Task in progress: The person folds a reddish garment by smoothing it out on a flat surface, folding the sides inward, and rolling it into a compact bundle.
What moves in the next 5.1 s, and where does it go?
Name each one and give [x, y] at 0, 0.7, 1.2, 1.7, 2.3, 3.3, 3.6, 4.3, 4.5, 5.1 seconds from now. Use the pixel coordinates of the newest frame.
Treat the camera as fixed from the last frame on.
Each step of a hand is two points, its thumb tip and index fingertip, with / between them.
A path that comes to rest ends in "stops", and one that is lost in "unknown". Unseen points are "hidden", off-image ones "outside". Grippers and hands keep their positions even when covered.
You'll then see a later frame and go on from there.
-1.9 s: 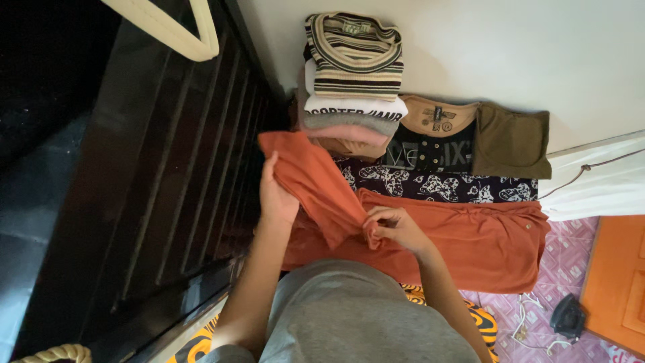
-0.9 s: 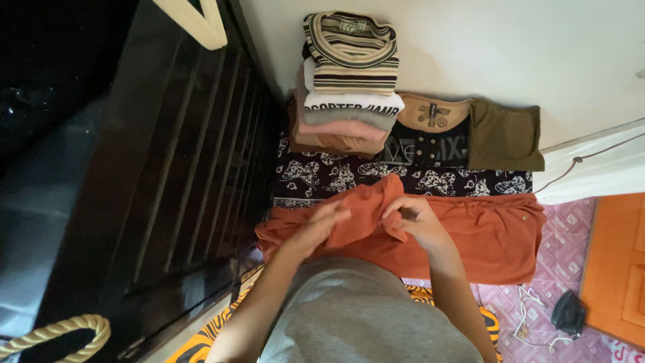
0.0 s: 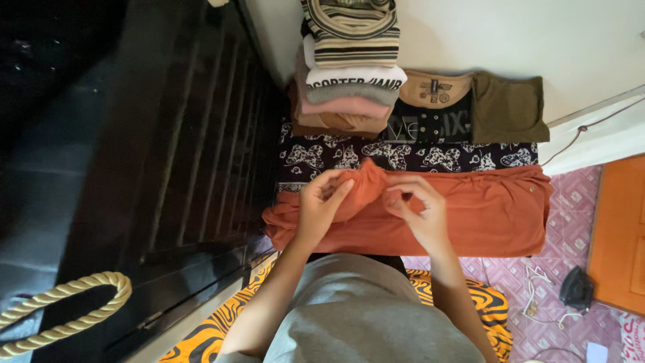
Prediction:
reddish-orange long-sleeve garment: [398, 222] [423, 217] [428, 210] [429, 208] [429, 207] [421, 203] [417, 203] [417, 200] stops
left hand: [350, 184]/[351, 175] [407, 201]/[410, 180] [396, 194]/[400, 184] [411, 198]/[416, 193] [428, 187]/[404, 171] [292, 189]/[287, 175] [287, 202]/[280, 192] [297, 213]/[300, 203] [319, 225]/[308, 203] [291, 212]/[285, 208]
right hand: [394, 201]/[392, 190] [419, 193]/[430, 181] [440, 197]/[442, 181] [436, 186]/[432, 159] [428, 167]/[426, 148] outside [617, 4]/outside [616, 97]/[631, 86] [613, 98]/[628, 87] [625, 97]/outside

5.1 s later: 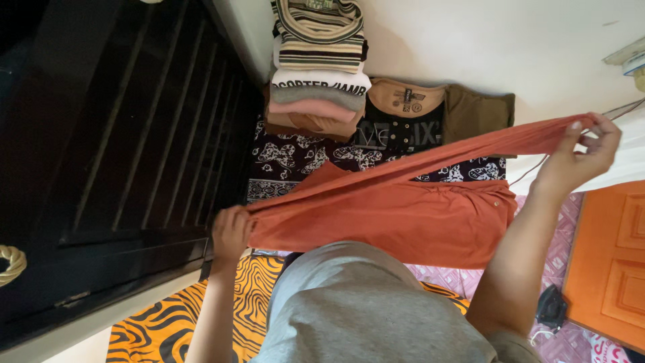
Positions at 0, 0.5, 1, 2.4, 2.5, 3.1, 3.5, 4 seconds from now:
reddish-orange long-sleeve garment: [373, 212] [368, 215] [369, 218] [358, 211] [359, 211] [366, 214] stops
left hand: [252, 218]/[245, 213] [242, 213]/[229, 200] [243, 200]/[232, 196] [298, 169]/[300, 150] [294, 167]/[296, 149] [273, 165]/[268, 154] [275, 165]/[265, 152] [281, 190]/[278, 180]
right hand: [573, 130]/[591, 116] [576, 95]/[590, 82] [562, 50]/[580, 36] [407, 90]/[425, 73] [409, 102]/[425, 86] [440, 175]/[439, 169] [375, 197]/[390, 181] [383, 179]/[386, 177]

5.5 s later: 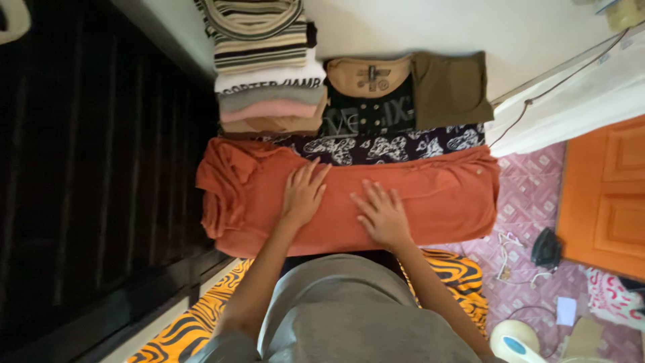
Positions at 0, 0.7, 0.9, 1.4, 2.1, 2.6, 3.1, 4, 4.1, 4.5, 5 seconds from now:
reddish-orange long-sleeve garment: [345, 205] [354, 203] [357, 201] [353, 202] [358, 205] [357, 205] [366, 203] [352, 189] [352, 190] [351, 190] [359, 188]
left hand: [325, 186]/[328, 164] [327, 173]/[321, 165] [320, 168]/[315, 164] [317, 167]/[314, 164] [320, 167]/[316, 163] [301, 173]/[292, 162] [283, 175]/[272, 160] [266, 138]/[260, 135] [275, 141]/[267, 131] [329, 205]/[317, 184] [327, 204]/[314, 180]
right hand: [360, 216]/[357, 192] [495, 162]/[495, 159] [522, 167]/[519, 164] [492, 191]/[495, 191] [498, 153]/[497, 153] [515, 155]/[509, 150] [540, 182]/[532, 174] [502, 131]/[494, 130] [497, 130]/[488, 127] [503, 181]/[485, 179] [526, 185]/[527, 184]

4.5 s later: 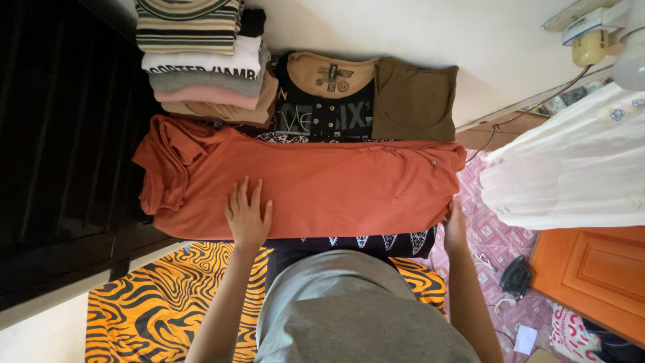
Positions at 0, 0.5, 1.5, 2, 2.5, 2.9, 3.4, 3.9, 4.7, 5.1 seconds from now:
left hand: [270, 202]/[258, 179] [270, 200]/[258, 175] [269, 200]/[257, 175] [268, 201]/[257, 175] [269, 200]/[257, 175] [268, 199]/[256, 174] [342, 193]/[346, 164] [270, 168]/[258, 144] stops
right hand: [458, 199]/[444, 194] [473, 206]/[475, 205] [490, 212]/[488, 208] [469, 170]/[453, 174] [467, 160]/[462, 159] [476, 145]/[471, 146] [334, 192]/[336, 170] [446, 197]/[444, 191] [447, 209]/[445, 202] [446, 208]/[437, 205]

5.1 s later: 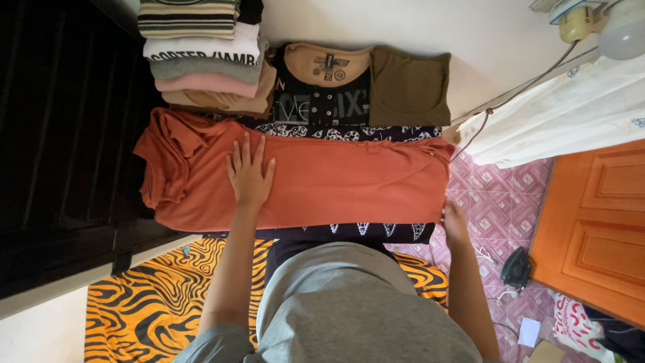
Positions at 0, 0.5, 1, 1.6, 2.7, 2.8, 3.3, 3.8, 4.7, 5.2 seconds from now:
left hand: [273, 161]/[261, 137] [272, 161]/[261, 137] [315, 223]/[321, 214] [355, 201]/[357, 180] [361, 207]/[363, 171] [351, 192]/[352, 164] [245, 149]/[247, 137] [227, 130]/[228, 119] [237, 192]/[213, 170] [317, 175]/[318, 149]
right hand: [447, 199]/[438, 197] [474, 196]/[476, 194] [497, 204]/[492, 196] [435, 162]/[442, 163] [463, 140]/[464, 140] [455, 140]/[453, 139] [446, 169]/[456, 171] [447, 138]/[453, 131] [427, 184]/[443, 174] [316, 178]/[315, 152]

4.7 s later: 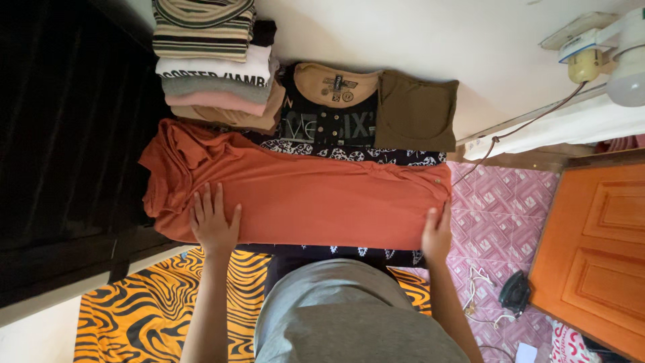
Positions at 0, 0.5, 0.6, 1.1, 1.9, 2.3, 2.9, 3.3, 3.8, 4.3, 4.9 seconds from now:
left hand: [241, 206]/[219, 183] [321, 193]/[324, 167] [302, 182]/[303, 162] [242, 151]/[239, 140] [227, 197]/[220, 171] [283, 216]/[287, 189] [229, 217]/[219, 192] [304, 214]/[301, 183] [314, 207]/[306, 185] [367, 203]/[371, 177] [364, 201]/[369, 175]
right hand: [431, 208]/[447, 198] [320, 196]/[321, 171] [333, 192]/[342, 167] [392, 183]/[407, 162] [367, 189]/[384, 166] [308, 206]/[311, 200] [411, 206]/[434, 193] [326, 221]/[329, 194] [455, 192]/[469, 187] [420, 192]/[439, 177] [366, 235]/[363, 210]

